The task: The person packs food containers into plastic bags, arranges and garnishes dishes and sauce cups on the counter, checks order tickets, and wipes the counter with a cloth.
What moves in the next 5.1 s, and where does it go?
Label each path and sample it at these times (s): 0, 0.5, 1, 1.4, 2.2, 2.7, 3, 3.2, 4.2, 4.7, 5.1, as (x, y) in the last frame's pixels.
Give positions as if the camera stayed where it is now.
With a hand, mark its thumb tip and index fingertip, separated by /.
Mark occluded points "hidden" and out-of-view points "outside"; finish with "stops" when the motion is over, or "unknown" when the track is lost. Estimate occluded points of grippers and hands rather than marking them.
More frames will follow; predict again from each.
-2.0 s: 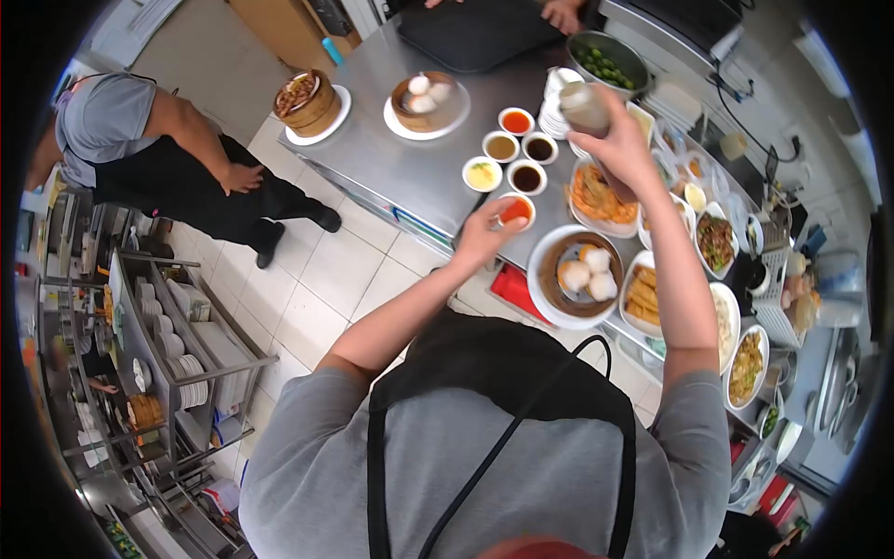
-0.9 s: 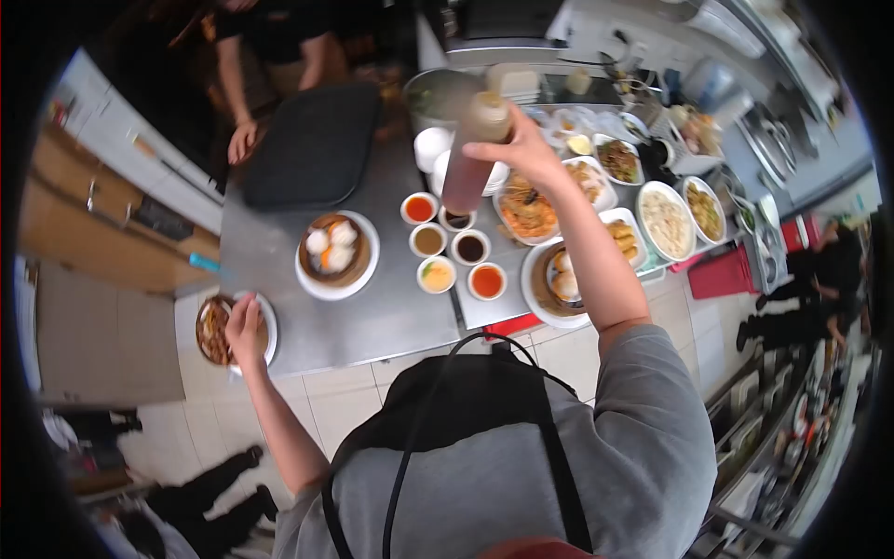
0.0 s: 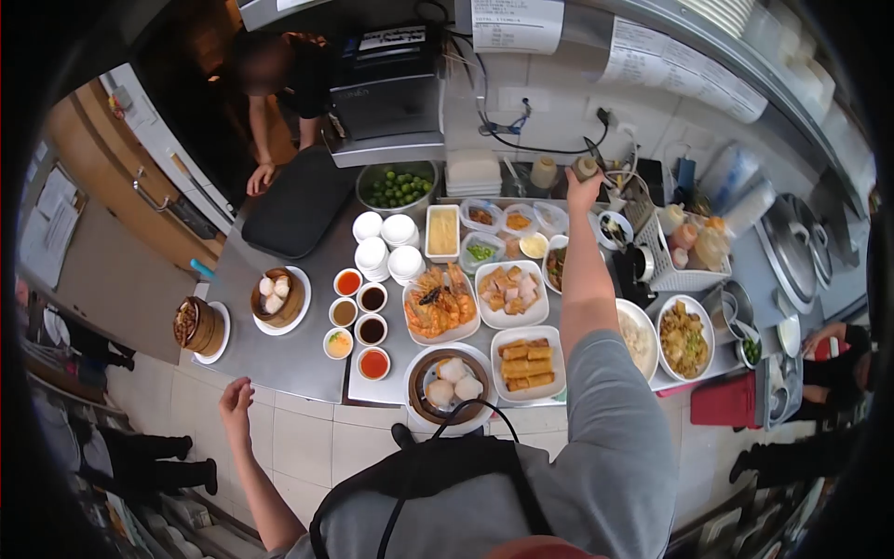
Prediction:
squeeze bottle of dark red sauce: (585, 169) (568, 175) stops
stacked bamboo steamers of chicken feet on a plate: (201, 327) (201, 327) (201, 327) (201, 324) (195, 325) (199, 324) (197, 324) (209, 322) (236, 281) stops
left hand: (246, 386)/(247, 380) (217, 402)/(211, 396) (182, 377)/(160, 369) (197, 347)/(177, 327) (194, 350)/(170, 331) (200, 346)/(176, 333) (200, 348)/(179, 328) (203, 356)/(198, 349) (230, 317)/(229, 310) (404, 344)/(405, 339) (421, 333)/(423, 325)
right hand: (568, 168)/(597, 168) (550, 191)/(565, 188) (200, 298)/(209, 297) (189, 300)/(197, 304) (191, 302)/(195, 306) (196, 293)/(200, 298) (192, 300)/(201, 295) (214, 332)/(217, 330) (333, 295)/(335, 290) (565, 312)/(565, 311) (565, 319)/(566, 316)

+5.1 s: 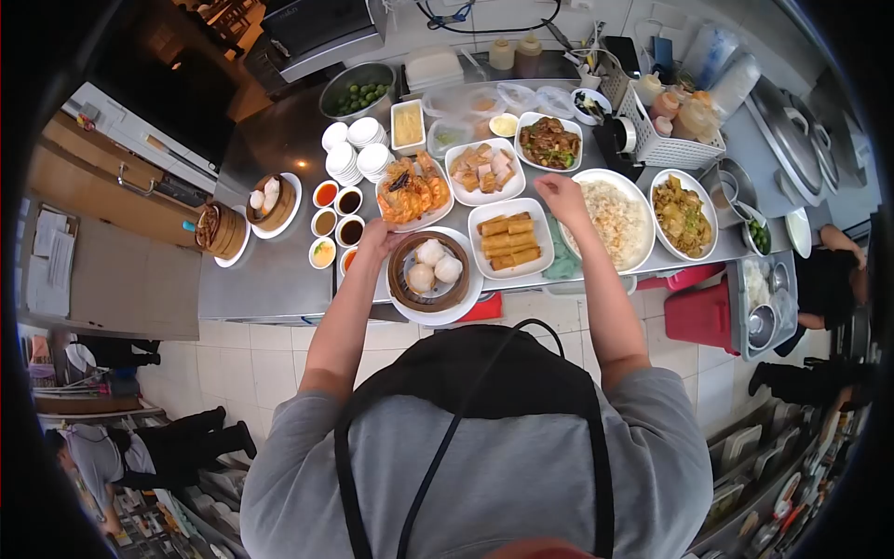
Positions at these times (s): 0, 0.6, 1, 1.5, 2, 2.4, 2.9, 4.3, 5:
white dish of shrimp: (413, 191) (323, 205) (248, 279) (240, 273) stops
white dish of spring rolls: (510, 239) (510, 239) (510, 239) (510, 239) (510, 239) (509, 216) (300, 265) (283, 264) (283, 264)
left hand: (397, 224)/(400, 218) (300, 246)/(305, 233) (243, 306)/(247, 301) (249, 292)/(257, 292) (300, 252)/(297, 244) (456, 209)/(461, 198) (280, 295)/(269, 287) (235, 308)/(237, 303) (304, 220)/(305, 215)
right hand: (538, 184)/(540, 183) (521, 180)/(520, 179) (524, 176)/(518, 173) (520, 179)/(516, 176) (529, 204)/(527, 198) (530, 176)/(525, 170) (422, 182)/(415, 164) (277, 212)/(277, 210) (345, 122)/(339, 93)

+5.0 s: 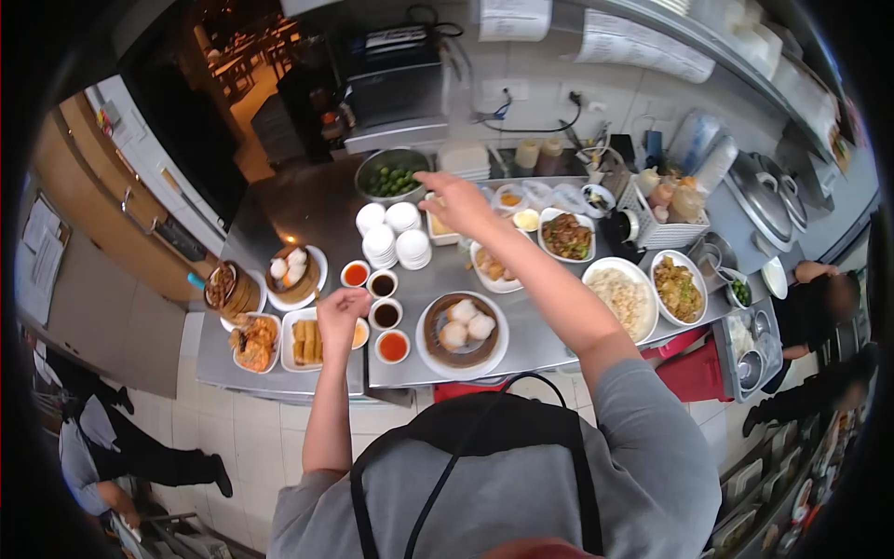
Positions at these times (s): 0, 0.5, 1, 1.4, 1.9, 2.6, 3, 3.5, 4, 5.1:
long paper order ticket: (603, 38) (603, 38) (592, 50) (593, 46) (587, 42) (593, 45) (595, 44) (594, 52) (592, 58) (591, 59)
left hand: (363, 297)/(363, 292) (592, 63)/(572, 39) (575, 71)/(569, 67) (577, 47)/(575, 46) (580, 49)/(573, 49) (582, 48)/(581, 46) (572, 43)/(577, 44) (576, 56)/(578, 56) (568, 75)/(567, 74) (573, 61)/(572, 62)
right hand: (424, 206)/(421, 177) (652, 18)/outside (625, 23)/outside (621, 23)/outside (601, 14)/outside (618, 23)/outside stops

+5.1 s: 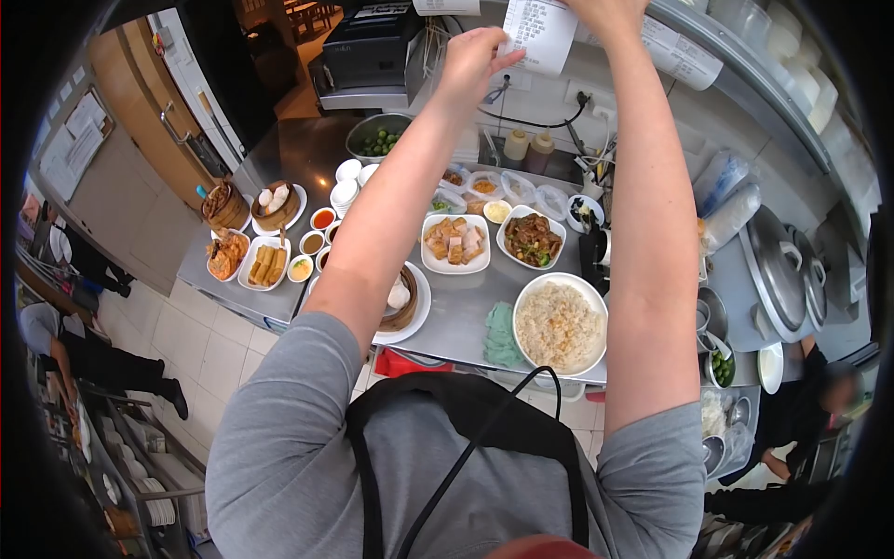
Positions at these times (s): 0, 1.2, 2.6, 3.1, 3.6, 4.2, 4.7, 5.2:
white bowl of stir-fried noodles: (614, 334) (614, 334) (614, 334) (614, 334) (614, 334) (641, 334) (658, 355) (412, 293)
left hand: (504, 34)/(509, 36) (480, 49)/(494, 55) (493, 58)/(501, 59) unknown

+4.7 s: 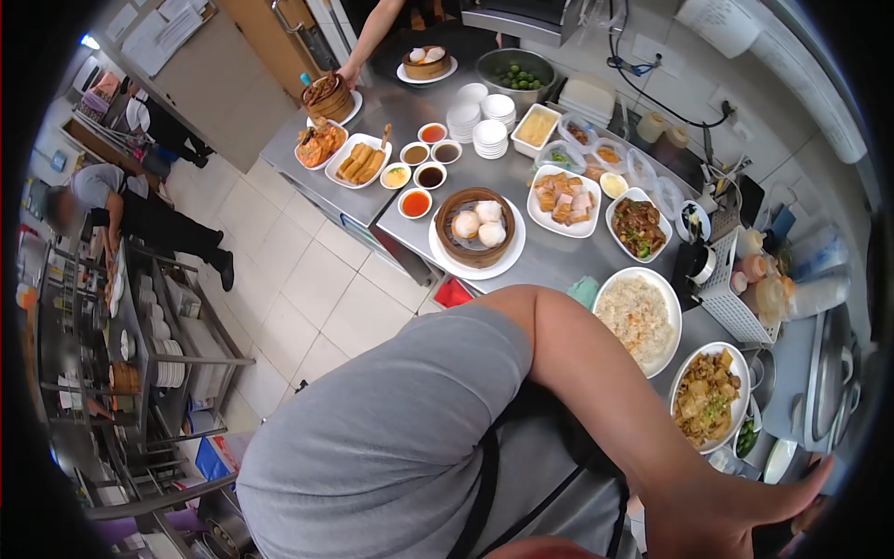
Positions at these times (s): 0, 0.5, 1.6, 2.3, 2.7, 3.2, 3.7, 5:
white dish of shrimp: (320, 144) (320, 144) (334, 119) (437, 30) stops
white dish of spring rolls: (359, 162) (359, 162) (359, 162) (376, 141) (397, 104) (383, 81) stops
white bowl of stir-fried noodles: (708, 397) (538, 243) (326, 213) (342, 213) (335, 191) (336, 148) stops
long paper order ticket: hidden hidden hidden hidden hidden (758, 44) (758, 44) (668, 19)
right hand: (694, 437)/(701, 427) (580, 341)/(600, 311) (351, 248)/(368, 232) (353, 249)/(369, 233) (341, 214)/(356, 204) (340, 170)/(351, 167) (412, 158)/(419, 147) (767, 82)/(768, 69)

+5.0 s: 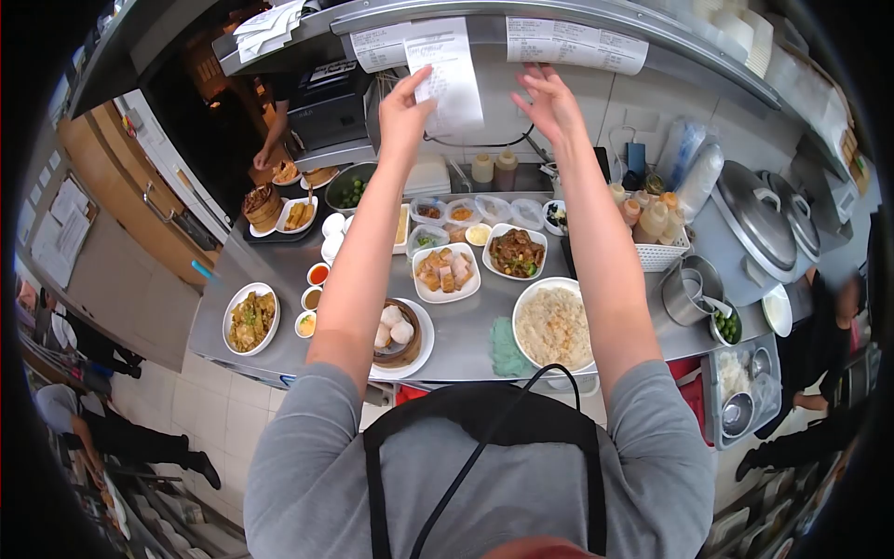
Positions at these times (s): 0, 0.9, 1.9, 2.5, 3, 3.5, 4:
green cloth: (508, 348) (508, 348) (508, 348) (508, 348) (504, 349) (480, 336) (478, 331)
left hand: (434, 101)/(430, 68) (429, 119)/(430, 99) (420, 136)/(423, 118) (416, 245)/(425, 233) (294, 328)/(282, 314) (290, 348)/(273, 335) (311, 330)/(294, 296)
right hand: (532, 76)/(532, 61) (526, 54)/(521, 57) (626, 72)/(617, 70) (584, 69)/(579, 71) (485, 346)/(480, 335) (463, 341)/(456, 324) (466, 342)/(457, 323)

